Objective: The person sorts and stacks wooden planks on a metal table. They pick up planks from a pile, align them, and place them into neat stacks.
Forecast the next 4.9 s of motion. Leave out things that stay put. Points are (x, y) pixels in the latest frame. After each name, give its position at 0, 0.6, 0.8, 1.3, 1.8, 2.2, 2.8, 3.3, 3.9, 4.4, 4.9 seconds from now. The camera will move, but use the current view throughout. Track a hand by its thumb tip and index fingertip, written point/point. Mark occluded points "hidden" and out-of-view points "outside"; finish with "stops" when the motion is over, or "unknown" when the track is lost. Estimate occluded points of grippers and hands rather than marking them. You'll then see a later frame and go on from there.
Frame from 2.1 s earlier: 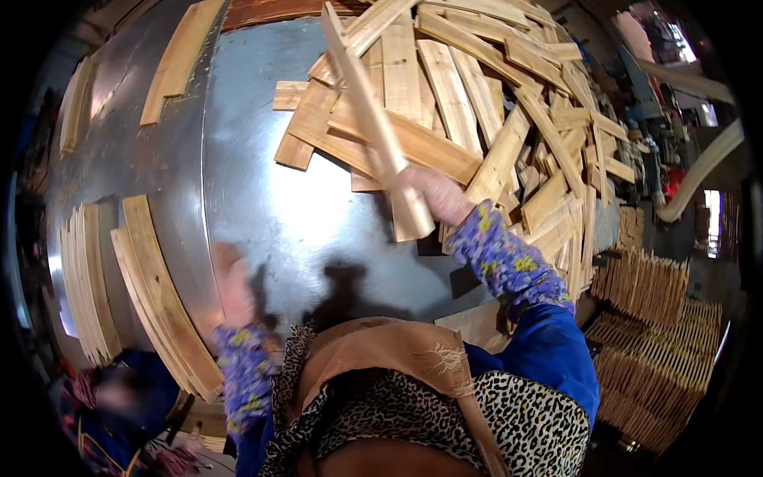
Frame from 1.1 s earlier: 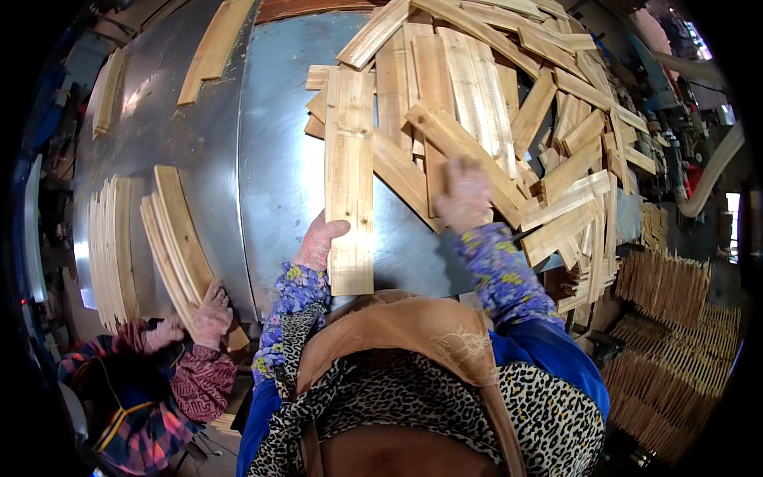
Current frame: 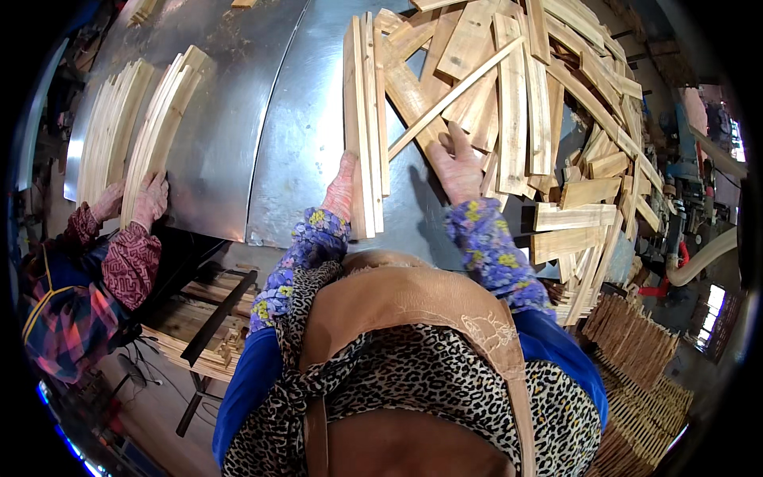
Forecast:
bundle of pale wooden planks: (364, 125) (347, 138) (344, 138) (346, 112) (332, 92) (341, 88) (282, 107) (187, 175) (162, 134) stops
bundle of wooden planks: hidden hidden hidden hidden hidden (490, 25) (490, 25) (490, 25) (497, 6) (427, 11) (348, 112)
left hand: (336, 149)/(372, 162) (319, 163)/(346, 179) (323, 164)/(370, 164) (331, 166)/(369, 163) (325, 148)/(344, 150) (325, 128)/(352, 135) (316, 191)/(267, 169) (204, 246)/(171, 229) (494, 61)/(480, 26) (406, 80)/(396, 41) (358, 198)/(340, 170)
right hand: (432, 146)/(451, 128) (410, 112)/(422, 106) (376, 146)/(397, 117) (369, 110)/(378, 106) outside/(454, 0) (390, 150)/(402, 131) (326, 230)/(316, 216) (521, 144)/(546, 123) (544, 24)/(564, 27) (539, 67)/(557, 62) (368, 168)/(374, 149)

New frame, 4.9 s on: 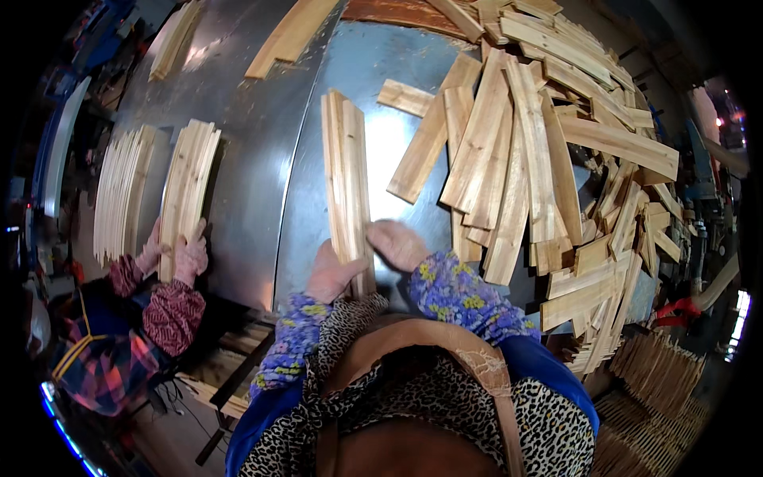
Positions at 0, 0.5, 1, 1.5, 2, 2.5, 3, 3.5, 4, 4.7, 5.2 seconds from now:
bundle of wooden planks: (348, 185) (324, 208) (329, 216) (319, 233) (312, 248) (299, 250) (285, 250) (274, 248) (225, 245) (256, 230) (256, 230)
bundle of knotty wooden planks: hidden hidden hidden hidden hidden hidden (465, 178) (465, 178) (465, 178) (465, 178) (446, 187)
tan wooden plank: (433, 129) (402, 163) (345, 188) hidden hidden hidden hidden hidden hidden hidden hidden
left hand: (359, 263)/(344, 237) (317, 252)/(342, 240) (317, 252)/(344, 240) (308, 246)/(339, 233) (329, 248)/(338, 241) (329, 268)/(309, 257) (307, 275)/(287, 257) (312, 278)/(286, 251) (278, 277)/(250, 246) (208, 244)/(207, 236) (430, 219)/(428, 216)
right hand: (367, 237)/(373, 217) (395, 221)/(411, 185) (454, 181)/(482, 149) (362, 238)/(391, 207) (351, 241)/(355, 223) (348, 266)/(366, 222) (308, 268)/(333, 230) (308, 226)/(322, 223) (256, 259)/(275, 217) (538, 229)/(559, 209) (474, 273)/(502, 245)

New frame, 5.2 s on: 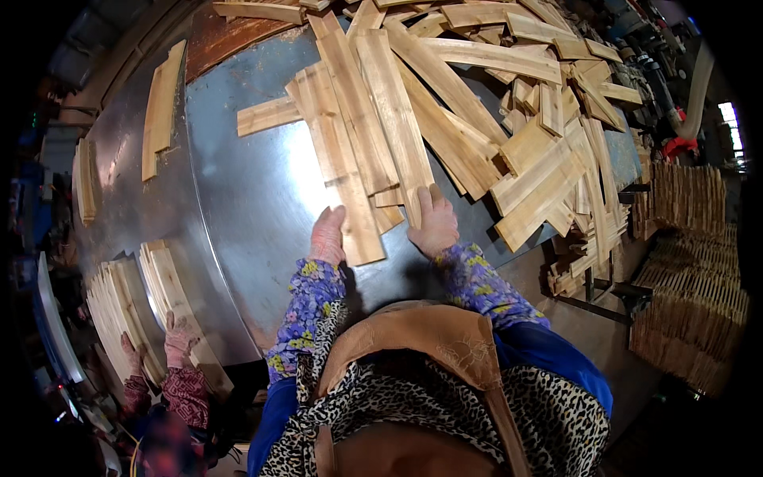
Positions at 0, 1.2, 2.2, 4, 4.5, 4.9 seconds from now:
bundle of knotty wooden planks: (340, 167) (311, 219) (264, 267) (275, 215) (274, 213) (271, 205)
wide wooden plank: hidden (376, 127) (337, 67) stops
left hand: (337, 204)/(341, 201) (320, 272)/(341, 254) (289, 303)/(286, 297) (281, 268)/(306, 263) (267, 250)/(309, 235) (264, 243)/(298, 236)
right hand: (410, 229)/(426, 189) (391, 144)/(390, 145) (343, 263)/(356, 217) (298, 260)/(310, 245) (309, 216)/(321, 193) (340, 92)/(360, 77)

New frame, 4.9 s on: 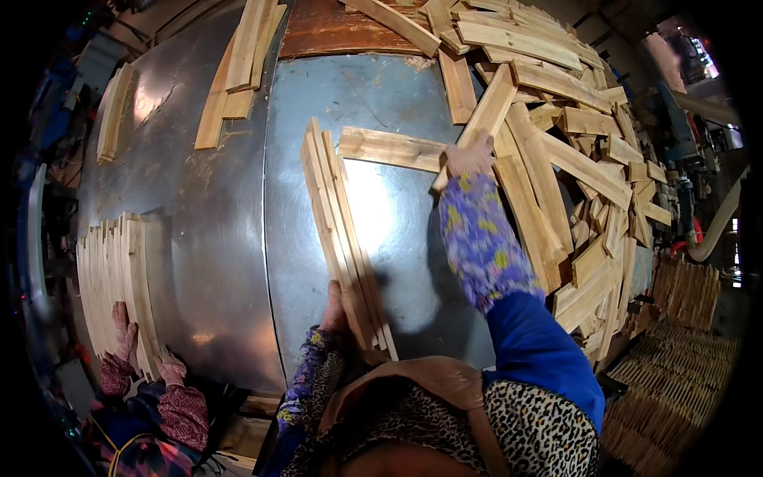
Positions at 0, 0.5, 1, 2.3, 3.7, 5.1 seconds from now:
bundle of knotty wooden planks: (343, 238) (314, 245) (297, 252) (297, 252) (297, 252) hidden
wide wooden plank: (477, 125) (371, 235) (313, 137) (402, 190) (470, 256) hidden
long knotty wooden plank: (411, 153) (411, 153) (411, 153) hidden (447, 213) (308, 230)
left hand: (327, 278)/(363, 278) (327, 310)/(326, 300) (255, 112)/(240, 105) (281, 297)/(248, 273) (435, 288)/(409, 268) (348, 321)/(341, 309)
right hand: (455, 148)/(477, 139) (427, 267)/(398, 234) (365, 189)/(352, 165) (434, 178)/(412, 203) (457, 269)/(444, 259) (346, 90)/(366, 72)

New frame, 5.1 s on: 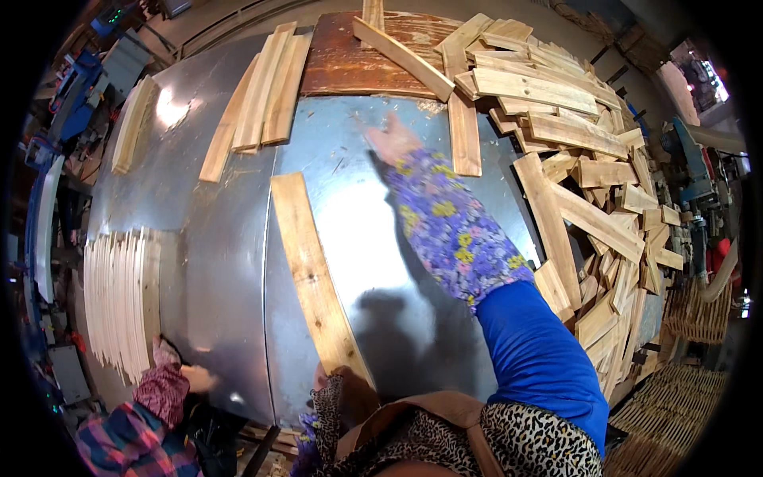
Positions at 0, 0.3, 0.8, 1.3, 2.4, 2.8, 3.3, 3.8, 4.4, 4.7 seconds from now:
long knotty wooden plank: (316, 274) (336, 257) (389, 258) (419, 263) (409, 308) (423, 320) (329, 328) (332, 350) stops
bundle of short wooden planks: hidden hidden (580, 375) (580, 375) (580, 375) (583, 378) (587, 381) (594, 371) (598, 360) (605, 363)
short reddish wooden plank: (464, 131) (481, 127) (418, 278) (457, 311) hidden hidden hidden hidden hidden hidden
long tan wooden plank: (548, 227) (548, 227) (548, 227) (528, 177) (405, 315) hidden hidden hidden hidden hidden
pale wooden plank: (596, 223) (596, 223) (596, 223) (596, 223) (562, 203) (440, 326) hidden hidden hidden hidden
left hand: (346, 360)/(341, 347) (365, 336)/(358, 321) (406, 351)/(383, 333) (434, 357)/(394, 330) (418, 365)/(399, 339) (404, 366)/(427, 350) (310, 397)/(309, 382) (557, 374)/(563, 358) (556, 359)/(562, 341) (555, 372)/(570, 356)
right hand: (368, 135)/(390, 116) (472, 164)/(498, 149) (428, 351)/(431, 346) (549, 213)/(548, 199) (583, 219)/(582, 203) (434, 303)/(432, 292) (547, 386)/(550, 371) (577, 369)/(578, 348) (592, 381)/(610, 367) (604, 401)/(620, 381)

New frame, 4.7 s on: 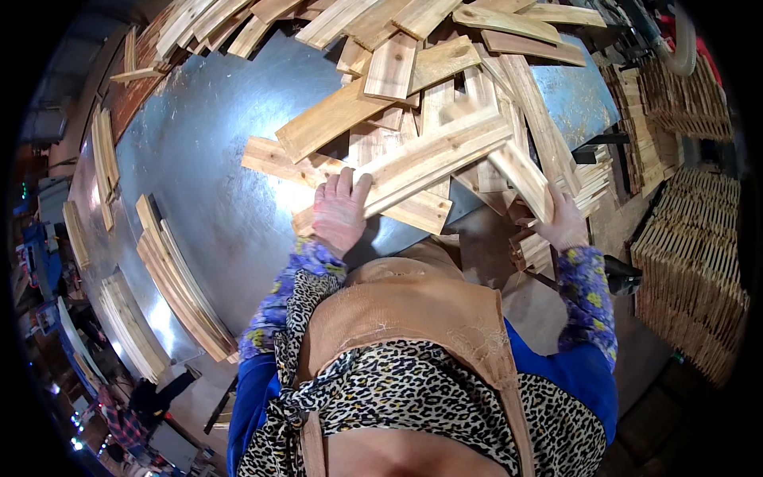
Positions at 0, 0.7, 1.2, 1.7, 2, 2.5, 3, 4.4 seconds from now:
long knotty wooden plank: (181, 280) (181, 280) (181, 280) (181, 280) (181, 280) (176, 260) (175, 319) (175, 319)
bundle of short wooden planks: (405, 167) (233, 230) (207, 242) (198, 228) (198, 216) (197, 223) (208, 233) (188, 276)
left hand: (361, 209)/(360, 180) (233, 251)/(255, 248) (240, 282)/(230, 264) (107, 229)/(93, 231) (167, 257)/(146, 249) (199, 299)/(175, 294) (205, 249)/(219, 246) (219, 309)/(201, 300)
right hand: (538, 222)/(551, 183) (366, 205)/(355, 153) (230, 260)/(233, 229) (216, 261)/(225, 223) (214, 251)/(225, 217) (207, 249)/(214, 216) (225, 243)/(233, 215) (217, 256)/(219, 206)

